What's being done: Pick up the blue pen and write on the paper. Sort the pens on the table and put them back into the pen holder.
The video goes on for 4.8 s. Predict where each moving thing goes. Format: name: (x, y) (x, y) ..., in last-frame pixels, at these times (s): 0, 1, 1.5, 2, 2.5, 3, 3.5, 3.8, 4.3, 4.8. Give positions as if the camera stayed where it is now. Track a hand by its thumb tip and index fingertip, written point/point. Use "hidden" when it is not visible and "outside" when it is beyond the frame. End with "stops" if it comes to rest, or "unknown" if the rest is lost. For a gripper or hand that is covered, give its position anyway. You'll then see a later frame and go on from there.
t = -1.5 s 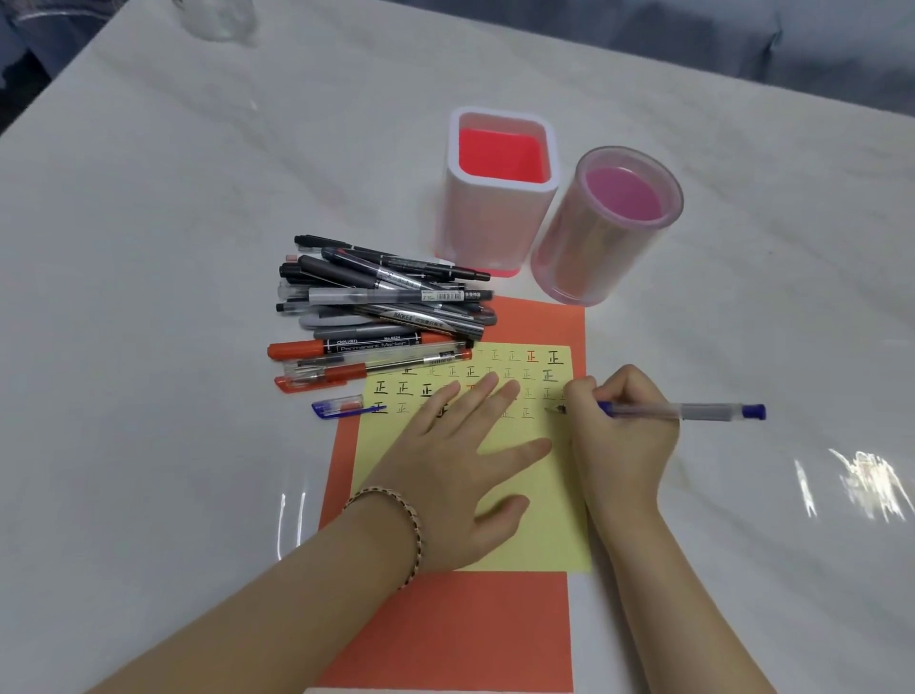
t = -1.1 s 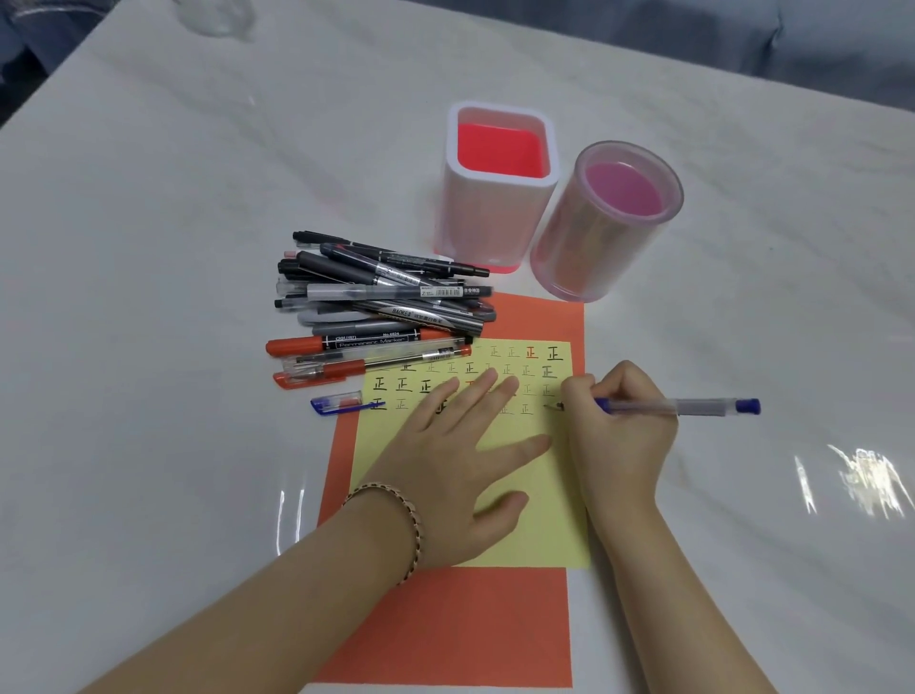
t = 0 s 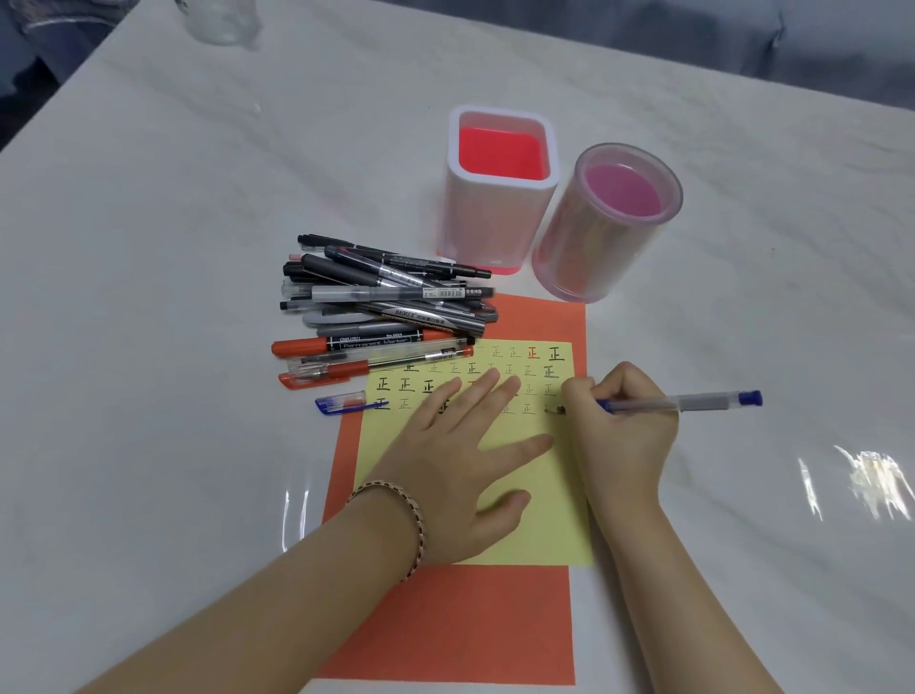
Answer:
blue gel pen: (659, 403) (677, 410) (660, 426) (658, 435) (646, 440) (643, 409) (785, 92) (645, 196) stops
blue pen cap: (346, 403) (346, 403) (357, 409) (433, 413) (460, 435) (493, 368) (913, 15) (667, 176) (656, 191) (656, 191)
thick black marker: (367, 280) (367, 280) (367, 280) hidden hidden hidden hidden (424, 316) (464, 239) outside
frosted gray gel pen: (389, 293) (389, 293) (389, 293) (389, 293) (389, 293) (389, 293) (389, 293) (429, 275) hidden outside
left hand: (519, 489)/(545, 440) (520, 491)/(543, 445) (357, 435)/(352, 418) (460, 425)/(464, 405) (528, 458)/(534, 387) (518, 360)/(535, 375) (372, 382)/(370, 327) (371, 374)/(367, 336) (501, 230)/(477, 207) outside
right hand: (581, 386)/(601, 415) (599, 372)/(610, 409) (547, 389)/(586, 437) (651, 365)/(547, 408) (622, 352)/(531, 414) (576, 398)/(541, 421) (721, 132)/(718, 91) (631, 223)/(600, 213) (460, 267)/(437, 202) (782, 77)/(768, 69)

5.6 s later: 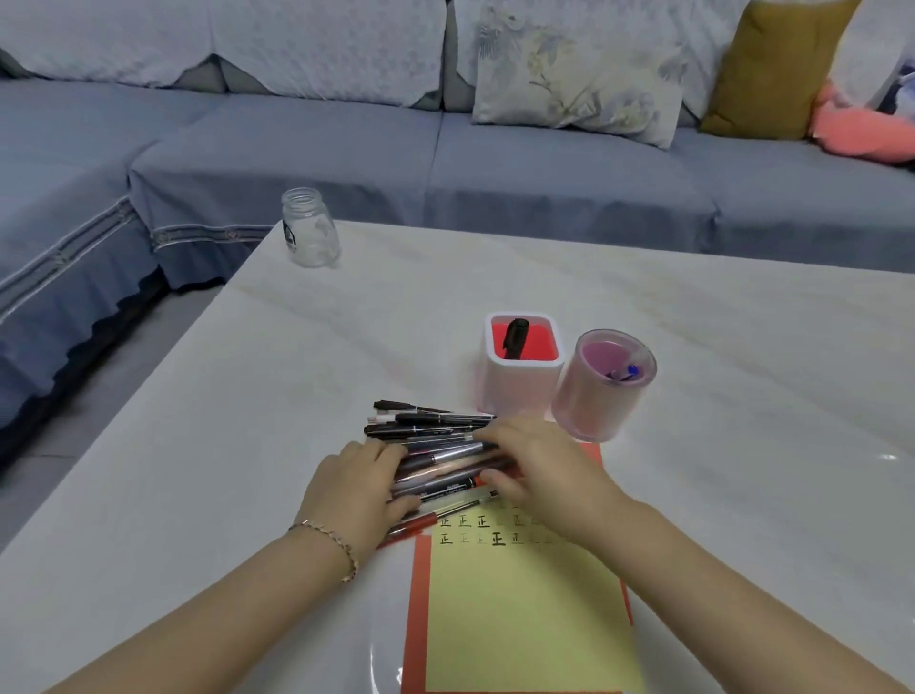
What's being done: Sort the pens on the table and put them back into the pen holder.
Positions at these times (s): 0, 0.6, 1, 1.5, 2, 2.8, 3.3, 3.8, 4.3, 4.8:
pair of black and silver pens: (443, 456) (435, 468) (536, 411) (609, 385) (643, 339) (624, 366) stops
pale pink pen: (443, 469) (443, 469) (452, 479) (450, 472) (475, 425) (656, 325) (650, 333) (643, 342) stops
red-capped marker: (432, 511) (432, 511) (432, 511) (432, 511) (432, 511) (432, 511) (432, 511) (441, 492) (450, 474) (506, 453)
pair of red and clear gel pens: (433, 514) (433, 514) (433, 514) (433, 514) (433, 514) (433, 514) (433, 514) (449, 500) (462, 489) (570, 513)
left hand: (428, 482)/(417, 438) (411, 471)/(407, 465) (421, 469)/(422, 451) (426, 472)/(422, 452) (454, 412)/(464, 423) (471, 494)/(469, 436) (436, 526)/(427, 486) (443, 508)/(431, 485) (450, 490)/(440, 435) (533, 452)/(532, 444)
right hand: (477, 461)/(463, 428) (447, 458)/(454, 446) (525, 431)/(536, 456) (580, 364)/(580, 402) (627, 329)/(629, 341) (633, 322)/(622, 318) (599, 382)/(597, 356) (473, 532)/(461, 530) (473, 512)/(460, 508) (527, 477)/(516, 495)

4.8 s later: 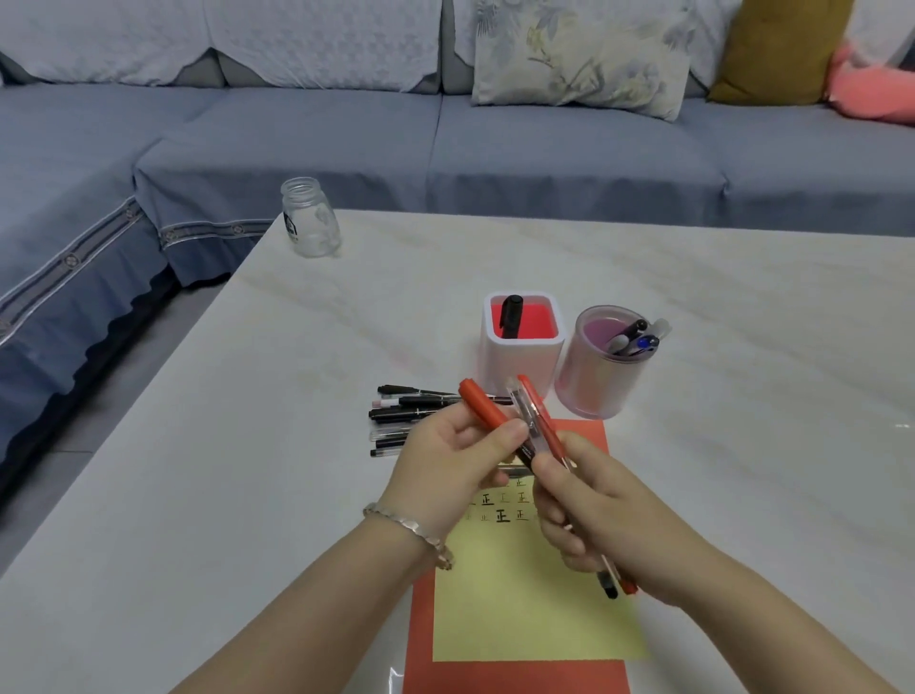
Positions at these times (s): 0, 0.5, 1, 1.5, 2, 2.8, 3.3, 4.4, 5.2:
red-capped marker: (497, 421) (520, 326) (526, 300) (535, 314) stops
pair of red and clear gel pens: (569, 484) (640, 406) (655, 302) (608, 311) stops
solid gray pen: (477, 472) (477, 472) (477, 472) (477, 472) (477, 472) (454, 466) (530, 493) (491, 416) (523, 311)
slim black pen: hidden hidden hidden hidden hidden hidden (519, 435) (604, 323) (521, 318)
frosted pen with black end: hidden hidden hidden hidden hidden hidden (513, 392) (639, 312) (705, 324)
left hand: (531, 425)/(530, 417) (554, 330)/(567, 325) (532, 305)/(533, 278) (528, 337)/(522, 327) (511, 345)/(503, 341) (430, 461)/(422, 444) (510, 411)/(519, 413) (485, 349)/(502, 332) (507, 303)/(524, 297)
right hand: (524, 449)/(515, 468) (604, 389)/(626, 421) (648, 276)/(647, 292) (578, 344)/(651, 277) (608, 301)/(607, 272) (488, 503)/(474, 486) (496, 415)/(479, 465) (592, 311)/(575, 321) (686, 305)/(662, 285)

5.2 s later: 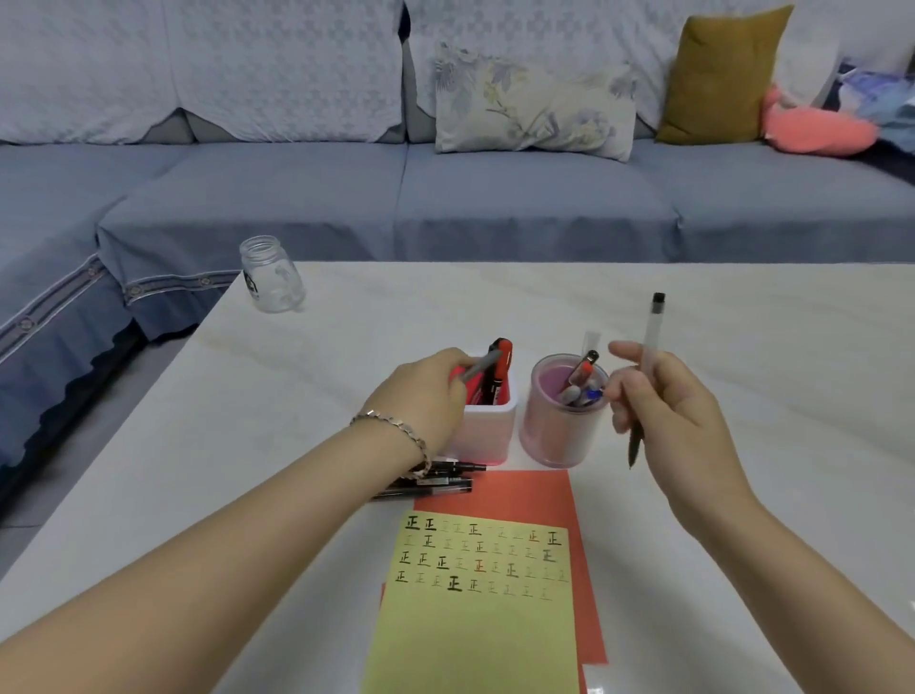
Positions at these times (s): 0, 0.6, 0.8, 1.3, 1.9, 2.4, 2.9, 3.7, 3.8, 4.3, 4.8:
solid gray pen: (475, 369) (458, 362) (453, 359) (440, 354) stops
frosted pen with black end: (646, 379) (601, 346) (587, 382) (575, 367) stops
pair of black twin-tip markers: (315, 495) (315, 495) (315, 495) (315, 495) (352, 496) (404, 530) (480, 333) (443, 387) stops
black fine marker: hidden hidden hidden hidden hidden hidden (394, 482) (403, 501) (406, 504) (459, 517) (476, 522)
pair of translucent gel pens: hidden hidden hidden (406, 499) (406, 499) (406, 499) (406, 499) (402, 513) (403, 520) (480, 532) (514, 524)
left hand: (458, 363)/(476, 354) (457, 381)/(463, 378) (484, 352)/(483, 337) (392, 493)/(389, 439) (380, 484)/(375, 461) (416, 452)/(418, 449) (388, 487)/(382, 441) (370, 503)/(376, 482) (379, 504)/(386, 491) (445, 474)/(452, 447) (495, 477)/(495, 462)
right hand: (626, 363)/(600, 346) (600, 325)/(614, 258) (583, 363)/(568, 330) (462, 451)/(447, 440) (438, 537)/(427, 505) (423, 520)/(408, 523) (485, 313)/(487, 315) (436, 522)/(424, 503) (434, 542)/(414, 495) (444, 495)/(451, 527) (482, 501)/(495, 542)

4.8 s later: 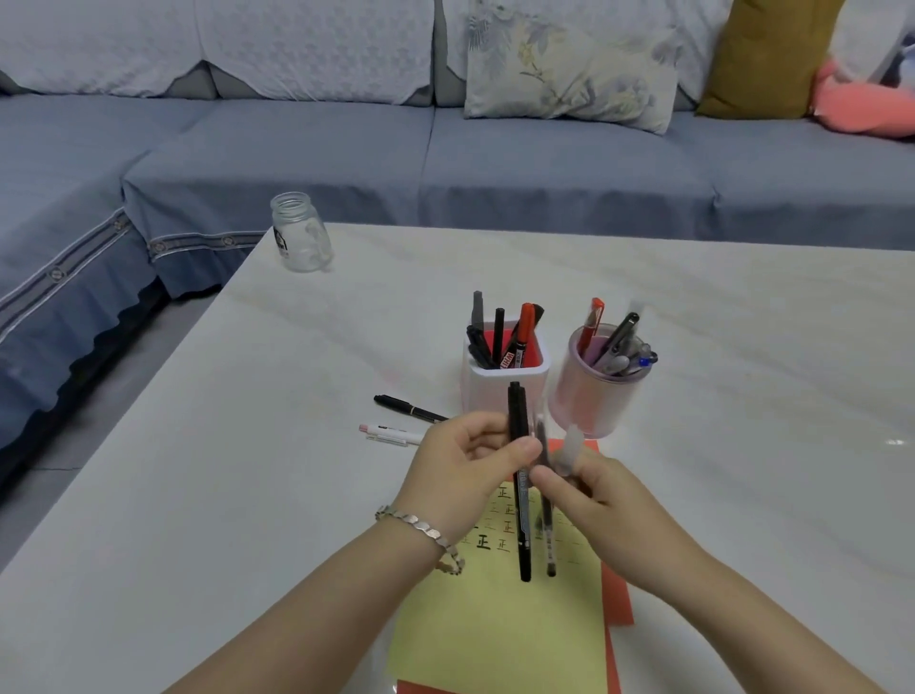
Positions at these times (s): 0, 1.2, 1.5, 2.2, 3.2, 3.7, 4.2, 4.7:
black fine marker: (520, 479) (514, 344) hidden hidden hidden hidden hidden hidden
pair of translucent gel pens: (556, 484) (610, 355) (627, 341) stops
white pen with pink end: (407, 436) (407, 436) (407, 436) (398, 407) (739, 307) (618, 344) (597, 319) (597, 319)
black twin-tip marker: (426, 415) (426, 415) (426, 415) (408, 416) (560, 294) (503, 346) (485, 348) (485, 348)
left hand: (539, 437)/(540, 422) (509, 334)/(517, 319) (425, 377)/(433, 344) (381, 392)/(358, 364) (536, 269)/(560, 237) (486, 343)/(504, 331) (514, 375)/(460, 324) (505, 356)/(496, 327)
right hand: (524, 460)/(535, 501) (607, 366)/(588, 350) (521, 413)/(503, 396) (432, 425)/(415, 408) (707, 315)/(697, 282) (624, 340)/(597, 314) (602, 369)/(703, 325) (576, 361)/(612, 349)

